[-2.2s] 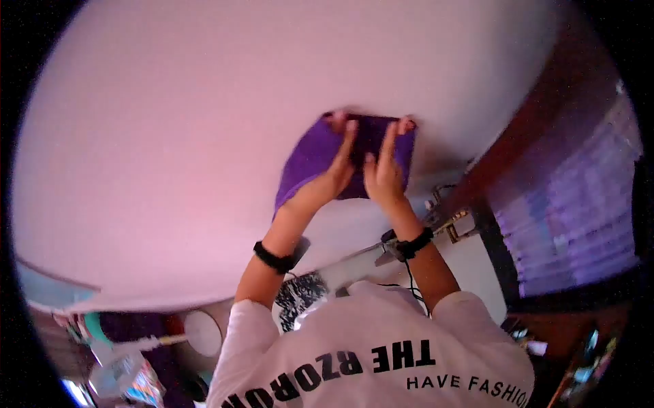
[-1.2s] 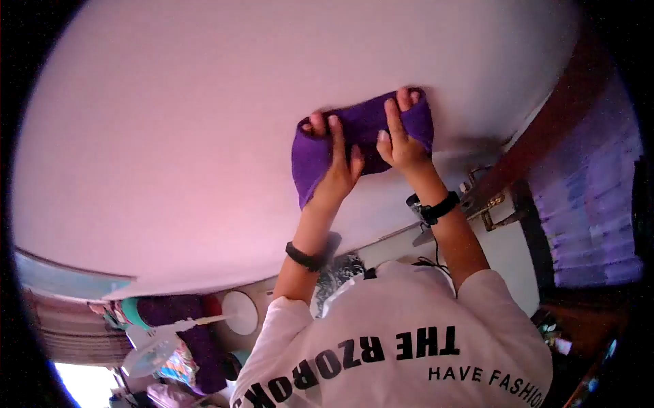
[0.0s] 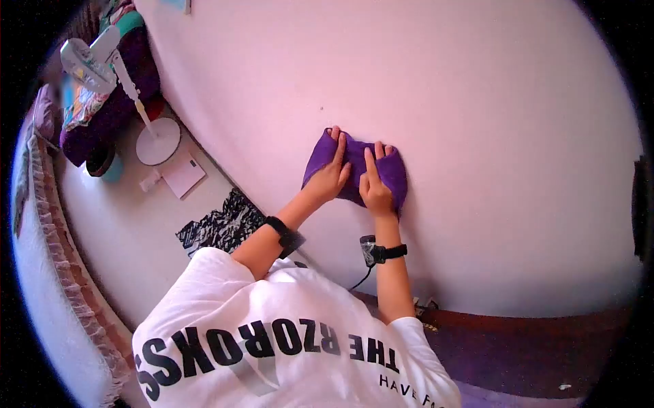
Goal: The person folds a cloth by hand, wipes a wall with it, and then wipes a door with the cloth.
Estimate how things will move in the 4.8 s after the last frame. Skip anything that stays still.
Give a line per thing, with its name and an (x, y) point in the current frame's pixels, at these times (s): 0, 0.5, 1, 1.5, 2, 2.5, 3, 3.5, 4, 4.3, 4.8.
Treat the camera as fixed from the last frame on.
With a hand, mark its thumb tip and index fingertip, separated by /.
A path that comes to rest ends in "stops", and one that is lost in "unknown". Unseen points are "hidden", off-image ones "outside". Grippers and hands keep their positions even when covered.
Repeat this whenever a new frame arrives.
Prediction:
purple cloth: (357, 168) (371, 153) (348, 147) (351, 129) (403, 103) (339, 122) (460, 187) (420, 198) (564, 41) (474, 58) (555, 105)
left hand: (349, 165)/(338, 133) (363, 151)/(349, 114) (336, 144)/(319, 111) unknown
right hand: (372, 169)/(369, 147) (391, 146)/(392, 118) (358, 148)/(364, 118) (360, 133)/(362, 102) (436, 118)/(477, 88) (356, 140)/(371, 105) (469, 208)/(508, 200) (429, 220)/(463, 203) unknown

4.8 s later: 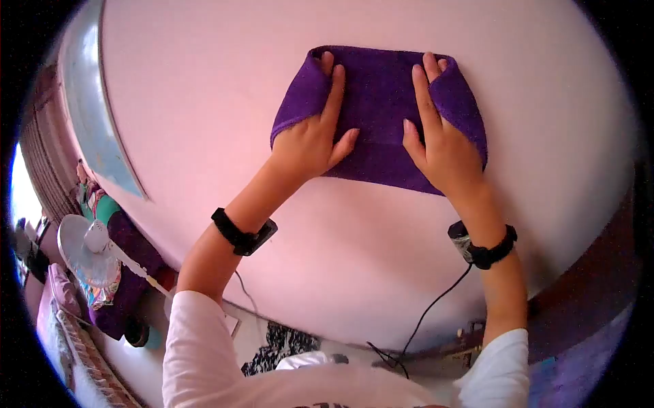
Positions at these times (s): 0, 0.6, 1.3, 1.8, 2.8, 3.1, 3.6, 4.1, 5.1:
purple cloth: (379, 116) (382, 205) (398, 224) (380, 218) (397, 208) (386, 227) (408, 217) (393, 247) (392, 241)
left hand: (355, 123)/(333, 64) (362, 215)/(353, 175) (377, 229)/(370, 198) (373, 237)/(349, 189) (385, 233)/(365, 187) (374, 246)/(354, 209) (390, 230)/(386, 192) (376, 251)/(368, 226) (370, 243)/(372, 226)
right hand: (414, 118)/(422, 62) (407, 209)/(421, 178) (425, 232)/(431, 206) (408, 225)/(404, 198) (431, 210)/(429, 184) (413, 229)/(410, 207) (442, 227)/(446, 201) (414, 254)/(421, 233) (413, 250)/(421, 229)

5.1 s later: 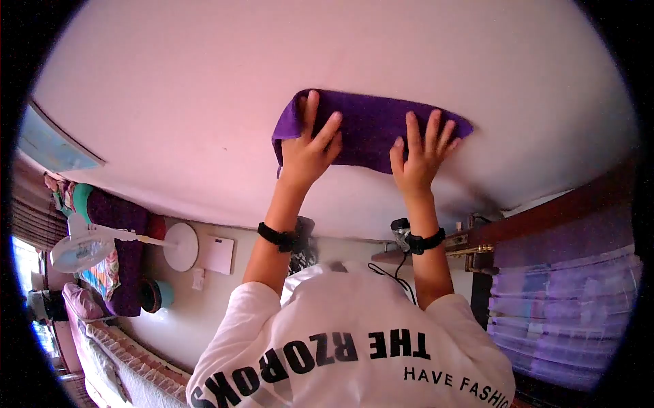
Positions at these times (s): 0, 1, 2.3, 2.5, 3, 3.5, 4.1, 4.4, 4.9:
purple cloth: (368, 131) (360, 98) (345, 121) (292, 132) (380, 122) (434, 125) (350, 119) (370, 116) (414, 124)
left hand: (340, 136)/(337, 114) (353, 97)/(333, 61) (324, 126)/(310, 95) (266, 138)/(238, 117) (373, 124)/(340, 87) (423, 131)/(413, 94) (336, 123)/(293, 94) (371, 118)/(340, 79) (415, 126)/(404, 91)
right hand: (398, 140)/(405, 113) (375, 98)/(406, 61) (369, 119)/(405, 94) (298, 131)/(301, 102) (400, 125)/(429, 100) (448, 124)/(487, 104) (360, 118)/(373, 86) (379, 123)/(389, 92) (426, 126)/(469, 104)

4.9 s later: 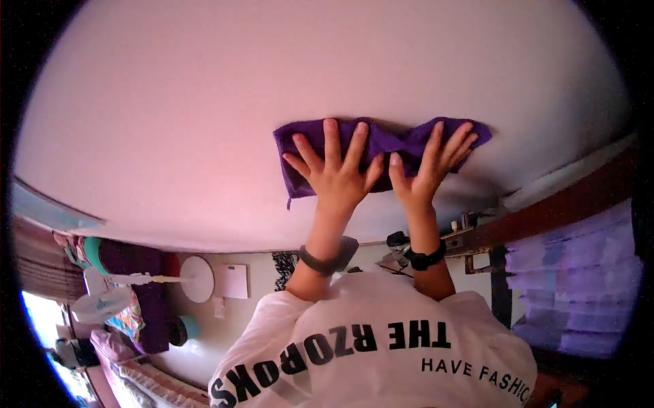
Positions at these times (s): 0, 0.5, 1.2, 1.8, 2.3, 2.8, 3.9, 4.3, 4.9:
purple cloth: (378, 155) (303, 168) (370, 156) (318, 180) (255, 136) (274, 184) (352, 161) (303, 172) (343, 158)
left hand: (381, 154)/(360, 122) (281, 171)/(252, 150) (350, 156)/(342, 130) (295, 180)/(271, 164) (225, 139)/(179, 120) (262, 179)/(227, 168) (325, 159)/(300, 132) (278, 175)/(246, 156) (324, 160)/(297, 134)
right hand: (392, 153)/(434, 120) (314, 159)/(324, 123) (411, 150)/(436, 123) (336, 173)/(346, 145) (282, 111)/(273, 55) (281, 184)/(266, 159) (379, 162)/(411, 128) (325, 166)/(330, 135) (378, 156)/(404, 127)

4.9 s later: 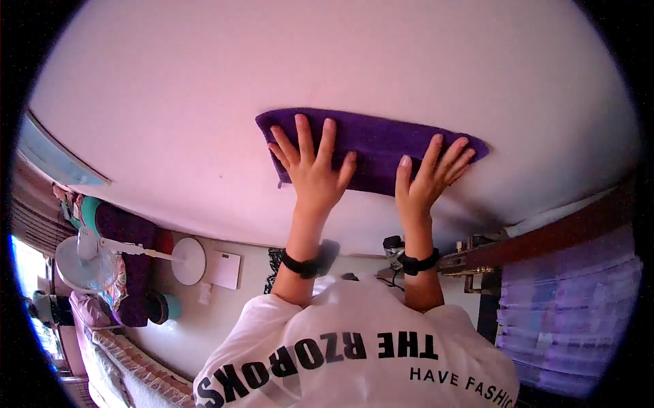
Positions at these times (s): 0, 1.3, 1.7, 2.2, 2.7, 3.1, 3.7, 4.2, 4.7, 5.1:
purple cloth: (370, 152) (343, 128) (312, 132) (277, 154) (313, 126) (412, 127) (416, 156) (383, 162) (416, 155) (410, 161)
left hand: (351, 152)/(331, 121) (316, 124)/(290, 94) (301, 131)/(282, 103) (297, 156)/(266, 142) (340, 134)/(312, 106) (407, 139)/(411, 107) (389, 151)/(379, 121) (347, 155)/(317, 128) (404, 149)/(388, 115) (395, 156)/(383, 125)
right hand: (403, 157)/(432, 133) (378, 119)/(402, 79) (320, 136)/(314, 101) (263, 169)/(234, 149) (310, 141)/(288, 105) (422, 135)/(436, 97) (452, 158)/(481, 137) (404, 162)/(412, 137) (460, 163)/(477, 145) (453, 170)/(474, 154)

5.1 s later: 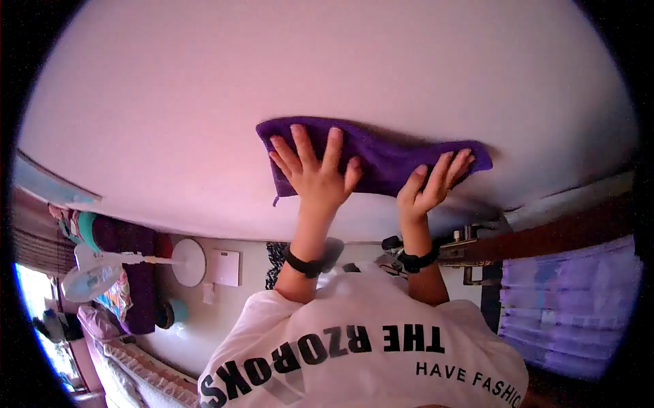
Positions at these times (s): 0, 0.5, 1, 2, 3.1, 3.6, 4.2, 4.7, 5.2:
purple cloth: (374, 160) (305, 162) (377, 157) (300, 143) (413, 66) (349, 53) (402, 134) (373, 133) (320, 152)
left hand: (358, 157)/(339, 126) (274, 168)/(238, 149) (358, 176)/(345, 143) (274, 149)/(233, 125) (391, 67)/(368, 3) (302, 77)/(232, 46) (384, 139)/(359, 103) (361, 139)/(343, 109) (317, 160)/(283, 137)
right hand: (425, 165)/(448, 147) (336, 159)/(338, 127) (426, 157)/(458, 136) (328, 149)/(336, 115) (467, 86)/(522, 56) (381, 58)/(398, 3) (435, 139)/(476, 116) (417, 137)/(456, 109) (333, 161)/(319, 134)

